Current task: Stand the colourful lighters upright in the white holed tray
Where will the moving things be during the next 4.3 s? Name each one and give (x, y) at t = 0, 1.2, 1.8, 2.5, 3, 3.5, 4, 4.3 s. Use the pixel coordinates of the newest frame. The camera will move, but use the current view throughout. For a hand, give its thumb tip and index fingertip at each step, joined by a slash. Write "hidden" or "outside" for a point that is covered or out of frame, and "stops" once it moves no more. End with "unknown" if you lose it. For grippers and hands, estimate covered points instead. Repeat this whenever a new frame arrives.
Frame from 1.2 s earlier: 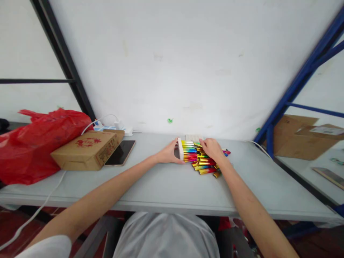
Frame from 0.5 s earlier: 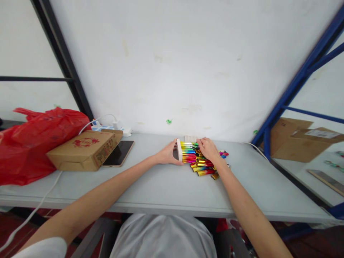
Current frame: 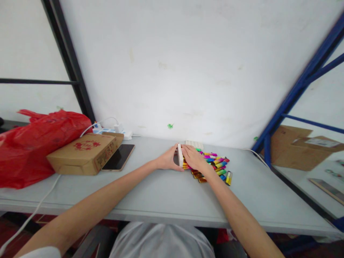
white holed tray: (180, 156) (181, 155) (181, 156) (180, 155) (177, 154) (178, 155) (172, 155) (176, 156)
left hand: (184, 173)/(185, 146) (185, 172)/(187, 148) (184, 173)/(186, 146) (183, 172)/(185, 149) (179, 171)/(181, 147) (179, 172)/(181, 144) (173, 169)/(177, 141) (177, 170)/(182, 143)
right hand: (182, 149)/(177, 146) (194, 153)/(192, 152) (201, 145)/(201, 153) (182, 153)/(178, 150) (192, 153)/(192, 153) (179, 156)/(176, 150) (186, 155)/(183, 150) (177, 160)/(176, 151)

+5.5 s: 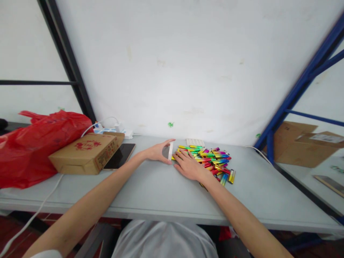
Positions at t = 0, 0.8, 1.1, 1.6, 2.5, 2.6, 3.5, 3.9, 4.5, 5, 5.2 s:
white holed tray: (171, 151) (170, 143) stops
white holed tray: (196, 143) (196, 143) (196, 143) (196, 143) (197, 140) (195, 138) (169, 172) (170, 165) stops
green and gold lighter: hidden hidden hidden hidden hidden hidden (198, 146) (196, 146) (179, 142) stops
left hand: (171, 164)/(176, 140) (167, 149)/(163, 141) (168, 147)/(166, 144) unknown
right hand: (175, 166)/(172, 156) (190, 149)/(191, 143) (190, 151)/(190, 149) (198, 146)/(197, 144) (201, 146)/(199, 146) (200, 148)/(197, 149) (194, 151)/(193, 150) (197, 150)/(196, 148) (190, 141)/(190, 140) (187, 142)/(191, 155) (185, 145)/(192, 156)

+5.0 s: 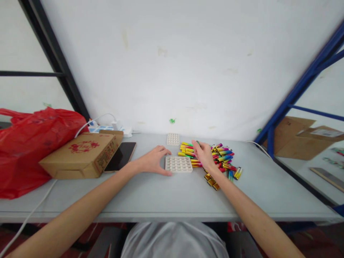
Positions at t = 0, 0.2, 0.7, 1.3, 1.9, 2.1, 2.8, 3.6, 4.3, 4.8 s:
white holed tray: (178, 164) (178, 165) (178, 167) (175, 169) (177, 165) (172, 164) (171, 157) (178, 159) (182, 158) (181, 161)
green and gold lighter: (198, 145) (197, 147) (187, 151) (168, 156) (174, 148) stops
magenta and gold lighter: hidden hidden hidden hidden hidden hidden (197, 153) (190, 144) (192, 147) (189, 148)
left hand: (170, 177)/(171, 158) (167, 175)/(168, 159) (166, 178)/(167, 161) (167, 177)/(167, 160) (164, 175)/(166, 158) (159, 174)/(162, 156) (162, 166)/(159, 151) (167, 168)/(168, 153) (176, 167)/(173, 151) (175, 171)/(173, 156)
right hand: (192, 141)/(196, 153) (190, 144)/(197, 154) (183, 148)/(185, 154) (169, 153)/(173, 158) (190, 149)/(190, 149) (198, 145)/(197, 145) (197, 157)/(197, 155) (192, 139)/(190, 138) (184, 143)/(191, 153) (182, 145)/(186, 151)

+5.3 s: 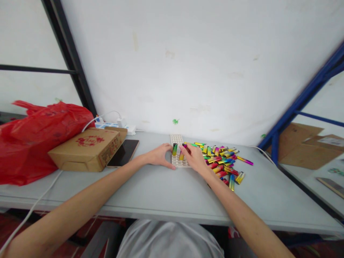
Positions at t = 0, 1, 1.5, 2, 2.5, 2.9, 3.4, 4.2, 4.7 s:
magenta and gold lighter: (183, 153) (175, 149) stops
red and gold lighter: hidden hidden (213, 153) (200, 145) (191, 150) (191, 152) (184, 154) (177, 154) (175, 154)
right hand: (179, 145)/(184, 154) (200, 152)/(199, 154) (212, 159)/(209, 156) (191, 145)/(196, 149) (182, 146)/(190, 156) (184, 149)/(189, 157) (181, 149)/(183, 155) (176, 156)/(177, 156) (176, 155)/(183, 160)

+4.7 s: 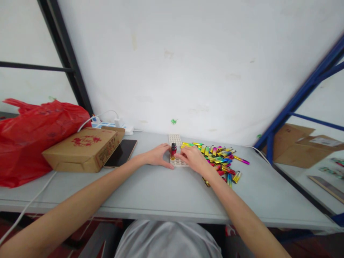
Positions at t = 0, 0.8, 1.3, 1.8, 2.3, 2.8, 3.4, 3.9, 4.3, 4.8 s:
blue and gold lighter: (230, 180) (230, 181) (232, 170) (188, 150) (191, 154) (184, 157) (174, 155) stops
magenta and gold lighter: (242, 161) (242, 161) (242, 161) (242, 161) (242, 161) (242, 161) (242, 161) (242, 161) (242, 161) (243, 150)
right hand: (174, 155)/(182, 160) (227, 175)/(229, 174) (228, 166)/(228, 163) (179, 146)/(186, 155) (183, 150)/(188, 158) (179, 152)/(184, 159) (170, 158)/(176, 157) (196, 144)/(197, 150) (239, 154)/(237, 151) (241, 146)/(238, 150)

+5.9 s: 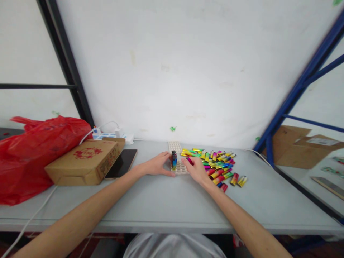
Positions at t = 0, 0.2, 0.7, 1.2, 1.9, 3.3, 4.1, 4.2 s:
magenta and gold lighter: (190, 161) (192, 160) (183, 166) (177, 167) (173, 166) stops
silver and gold lighter: hidden hidden hidden hidden hidden (221, 151) (203, 150) (203, 154)
right hand: (181, 158)/(189, 169) (185, 156)/(189, 166) (177, 162)/(184, 169) (172, 168)/(176, 169) (206, 152)/(205, 149) (222, 145)/(220, 148) (199, 153)/(199, 147) (198, 151)/(198, 149)

